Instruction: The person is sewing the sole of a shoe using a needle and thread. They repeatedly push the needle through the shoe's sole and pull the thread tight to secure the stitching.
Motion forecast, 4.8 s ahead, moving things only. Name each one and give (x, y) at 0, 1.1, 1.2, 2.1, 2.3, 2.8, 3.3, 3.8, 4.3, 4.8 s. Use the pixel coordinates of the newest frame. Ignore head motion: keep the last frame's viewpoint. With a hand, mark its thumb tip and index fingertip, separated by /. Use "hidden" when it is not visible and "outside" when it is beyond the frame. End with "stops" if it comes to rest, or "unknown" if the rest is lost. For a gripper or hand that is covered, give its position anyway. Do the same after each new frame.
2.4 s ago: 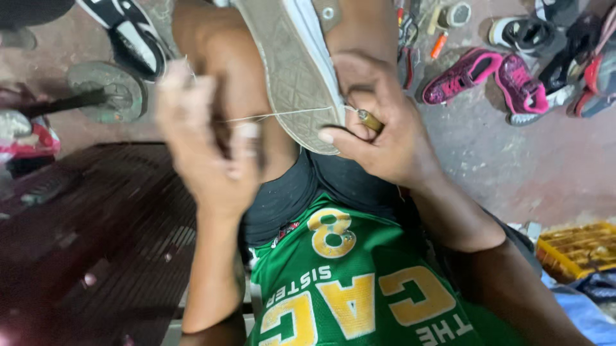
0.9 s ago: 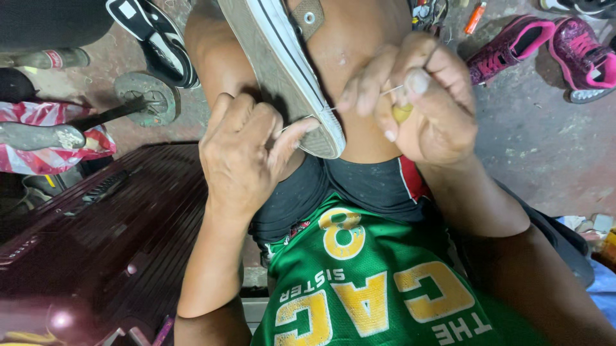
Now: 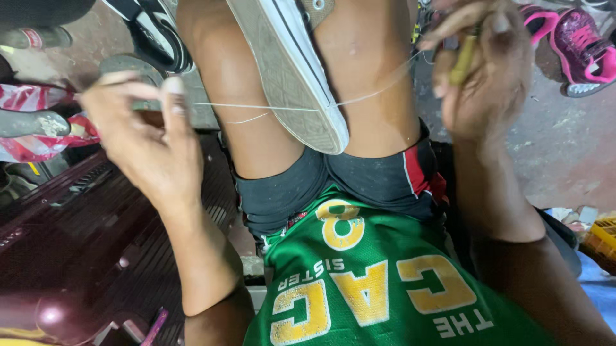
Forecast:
tan canvas sneaker: (291, 67) (288, 63) (288, 64) (283, 50) (285, 54) (287, 53) (281, 49) (288, 64) (289, 69) (290, 76)
wooden-handled stitching awl: (465, 56) (386, 142) (386, 143) (380, 99) (383, 92) (376, 84) (363, 80) (381, 88) (381, 104) (324, 113)
white sewing thread: (279, 108) (181, 103) (181, 103) (181, 103) (181, 103) (181, 103) (181, 103) (265, 129) (254, 157) (293, 150)
left hand: (175, 93)/(163, 98) (335, 132)/(287, 114) (336, 131)/(286, 115) (327, 120)/(274, 104) (328, 121)/(277, 102) (330, 120)/(282, 95) (315, 117)/(261, 106) (168, 161)/(139, 154) (210, 166)/(219, 164) (284, 127)/(286, 117)
right hand: (509, 9)/(473, 7) (352, 128)/(330, 107) (356, 130)/(331, 109) (360, 96)/(334, 87) (351, 95)/(335, 91) (347, 92)/(335, 88) (328, 93)/(334, 83) (348, 96)/(342, 93) (346, 105)/(333, 99) (341, 114)/(333, 109)

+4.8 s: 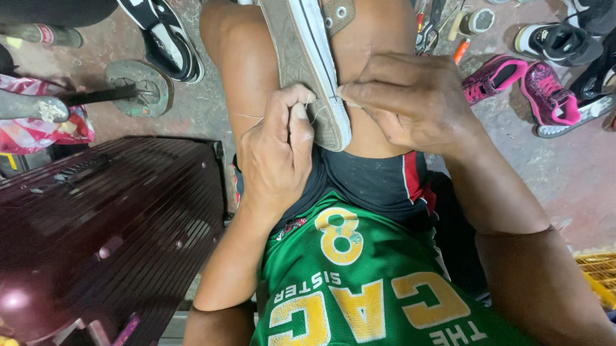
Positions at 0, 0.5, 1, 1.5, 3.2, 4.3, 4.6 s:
tan canvas sneaker: (308, 65) (302, 63) (303, 56) (307, 47) (306, 54) (297, 59) (298, 55)
wooden-handled stitching awl: (339, 97) (336, 98) (377, 81) hidden hidden (365, 107) (362, 106)
white sewing thread: (318, 110) (313, 102) (332, 86) (367, 87) (374, 92) (302, 96) (283, 107)
left hand: (301, 105)/(304, 96) (304, 108)/(298, 96) (329, 102)/(309, 82) (356, 108)/(312, 70) (365, 128)/(317, 37) (302, 111)/(278, 110) (241, 129)/(202, 165)
right hand: (354, 101)/(348, 92) (344, 113)/(355, 98) (355, 100)/(403, 87) (406, 90)/(451, 99) unknown

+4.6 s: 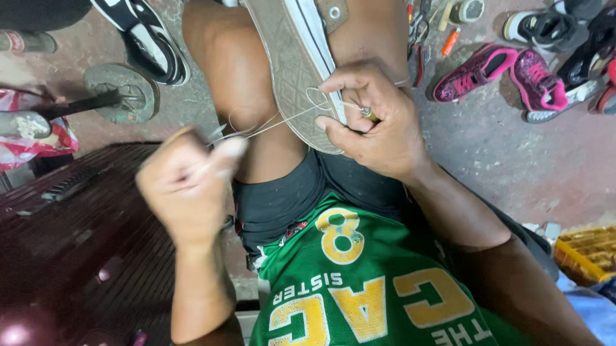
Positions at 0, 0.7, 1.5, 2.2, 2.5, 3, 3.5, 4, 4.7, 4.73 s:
tan canvas sneaker: (298, 63) (303, 67) (312, 61) (298, 57) (292, 55) (303, 65) (302, 66) (301, 60) (305, 58) (305, 56)
wooden-handled stitching awl: (367, 113) (373, 115) (368, 96) (400, 39) (410, 19) (403, 123) (393, 140) (398, 136) (396, 91) (395, 91)
white sewing thread: (287, 119) (289, 114) (304, 102) (335, 102) (330, 98) (358, 51) stops
left hand: (244, 144)/(206, 184) (226, 130)/(195, 106) (258, 91)/(257, 124) (319, 114)/(273, 132) (317, 111)/(272, 122) (345, 130)/(293, 112) (344, 132)/(294, 117) (346, 133)/(290, 113) (348, 122)/(298, 92) (347, 121)/(298, 90)
right hand: (323, 124)/(330, 91) (337, 134)/(352, 67) (334, 126)/(348, 67) (389, 63)/(388, 87) (391, 40)/(388, 73) (385, 106)/(368, 90) (357, 127)/(343, 109) (375, 121)/(346, 101) (363, 98)/(349, 93) (363, 98)/(350, 92)

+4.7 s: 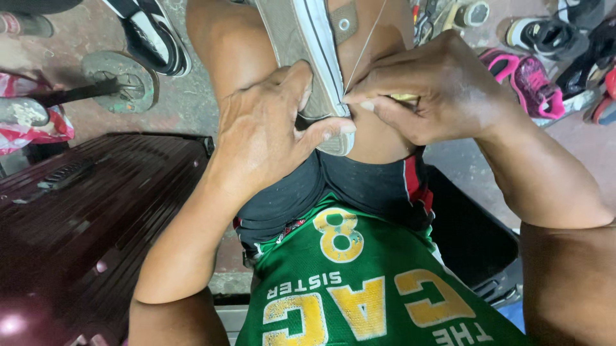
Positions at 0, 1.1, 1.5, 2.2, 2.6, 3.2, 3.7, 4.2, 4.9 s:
tan canvas sneaker: (312, 60) (310, 64) (309, 66) (310, 76) (309, 76) (310, 65) (308, 61) (325, 58) (319, 68)
wooden-handled stitching awl: (399, 98) (396, 101) (392, 97) (387, 115) (345, 113) (382, 91) (441, 116) (405, 141) (380, 115)
white sewing thread: (362, 53) (266, 132) (304, 131) (322, 126) (323, 119) (334, 99) (372, 100) (366, 88) (362, 121)
left hand: (351, 126)/(304, 93) (164, 127)/(149, 132) (275, 145)/(269, 143) (305, 123)/(308, 108) (311, 122)/(304, 112) (345, 117)/(310, 91) (371, 130)/(344, 101) (332, 128)/(336, 108) (377, 148)/(359, 66)
right hand: (368, 104)/(355, 97) (366, 110)/(359, 101) (370, 102)/(361, 95) (367, 113)/(353, 105) (361, 120)/(362, 109) (358, 107)/(409, 101) (414, 105)/(459, 118) (359, 159)/(370, 113) (390, 107)/(394, 101)

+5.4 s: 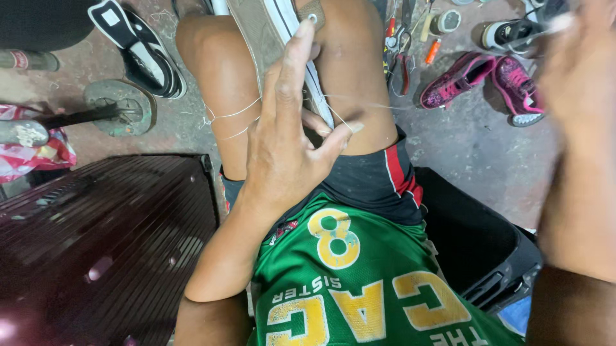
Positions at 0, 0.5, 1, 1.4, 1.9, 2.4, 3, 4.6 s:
tan canvas sneaker: (277, 48) (285, 70) (280, 65) (278, 63) (276, 67) (281, 56) (286, 56) (300, 69)
wooden-handled stitching awl: (373, 95) (395, 89) (343, 97) (345, 102) (342, 100) (339, 83) (398, 82) hidden
white sewing thread: (351, 100) (341, 87) (269, 98) (250, 111) (259, 106) (302, 86) (343, 74) (365, 95)
left hand: (354, 127)/(296, 38) (275, 132)/(244, 91) (252, 116)/(247, 109) (190, 133)/(160, 174) (178, 121)/(151, 109) (283, 101)/(253, 133) (288, 97)/(274, 88) (329, 126)/(274, 58)

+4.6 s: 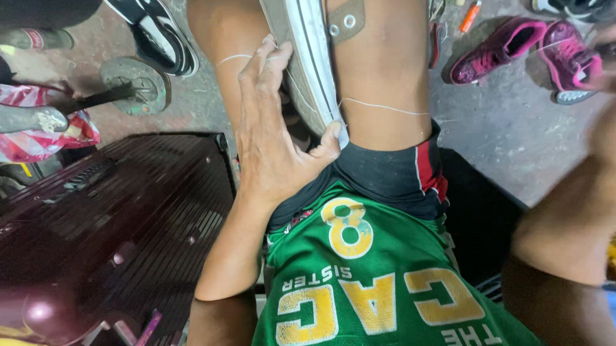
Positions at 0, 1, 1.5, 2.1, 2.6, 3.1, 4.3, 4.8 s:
tan canvas sneaker: (306, 62) (292, 57) (289, 55) (284, 54) (285, 56) (296, 70) (290, 65) (288, 52)
wooden-handled stitching awl: hidden (381, 128) (378, 108) (375, 84) (357, 76) (382, 87) (328, 99) hidden
white sewing thread: (375, 106) (258, 77) (258, 77) (258, 77) (258, 77) (267, 130) (302, 118) (310, 103)
left hand: (339, 124)/(276, 53) (336, 128)/(270, 57) (327, 115)/(270, 51) (321, 114)/(265, 40) (313, 110)/(262, 50) (173, 156)/(158, 154) (297, 114)/(292, 104) (306, 108)/(295, 98)
right hand: (526, 68)/(523, 47) (361, 115)/(333, 94) (362, 100)/(330, 91) (343, 92)/(335, 86) (325, 87)/(332, 79) (351, 97)/(348, 92) (347, 101)/(341, 96) (337, 103)/(383, 87)

